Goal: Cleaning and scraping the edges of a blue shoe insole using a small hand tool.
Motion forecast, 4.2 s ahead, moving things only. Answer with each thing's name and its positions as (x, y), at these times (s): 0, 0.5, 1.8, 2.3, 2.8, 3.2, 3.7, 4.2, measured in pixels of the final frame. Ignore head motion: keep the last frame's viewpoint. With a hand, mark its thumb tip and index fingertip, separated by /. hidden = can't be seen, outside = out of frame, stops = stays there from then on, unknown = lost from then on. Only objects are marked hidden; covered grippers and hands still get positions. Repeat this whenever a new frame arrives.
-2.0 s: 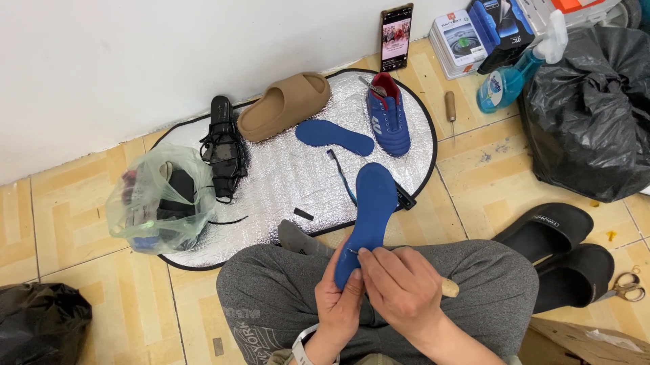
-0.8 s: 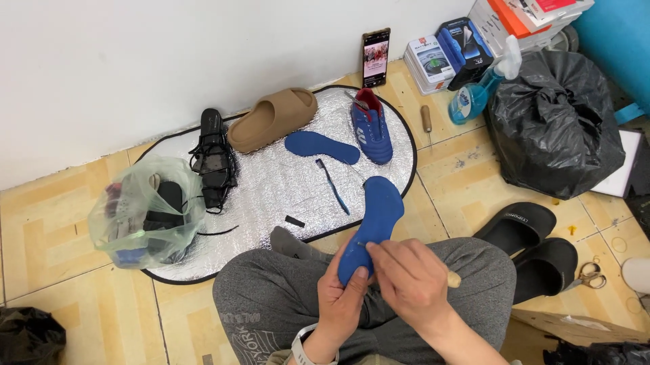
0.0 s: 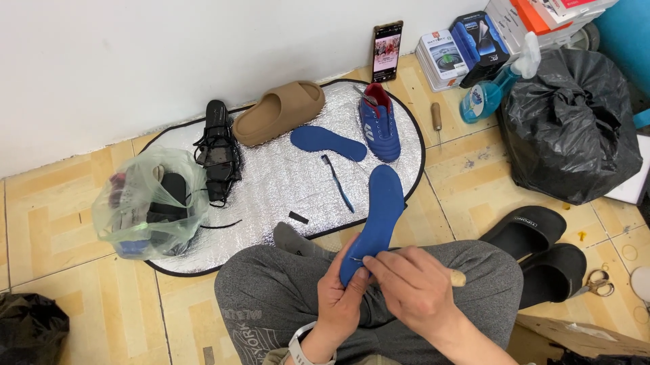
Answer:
wooden-handled awl: (457, 278) (457, 278) (450, 286) (444, 288) (445, 289) (446, 296) stops
right hand: (377, 271)/(368, 261) (381, 270)/(370, 257) (380, 254)/(377, 242) (371, 260)/(369, 251) (375, 255)/(374, 244) (375, 264)/(372, 252) (371, 264)/(370, 253) (370, 265)/(367, 252)

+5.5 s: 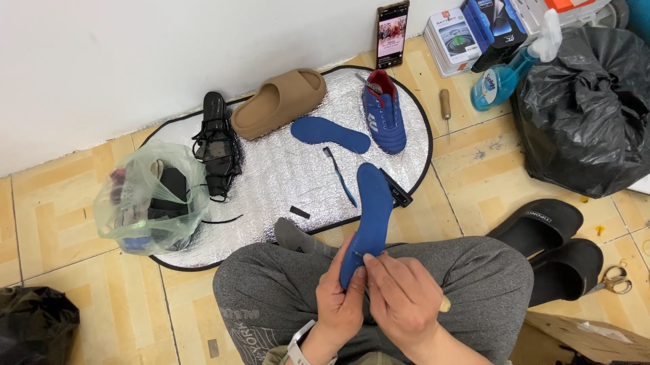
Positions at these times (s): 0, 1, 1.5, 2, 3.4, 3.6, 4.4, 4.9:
wooden-handled awl: (444, 303) (448, 295) (452, 287) (455, 282) (453, 273) (455, 269) (450, 288) (450, 298)
right hand: (371, 270)/(367, 259) (372, 267)/(369, 256) (373, 275)/(367, 265) (376, 279)/(366, 265) (369, 264)/(365, 254) (379, 258)/(370, 245) (373, 263)/(370, 251) (376, 263)/(373, 251)

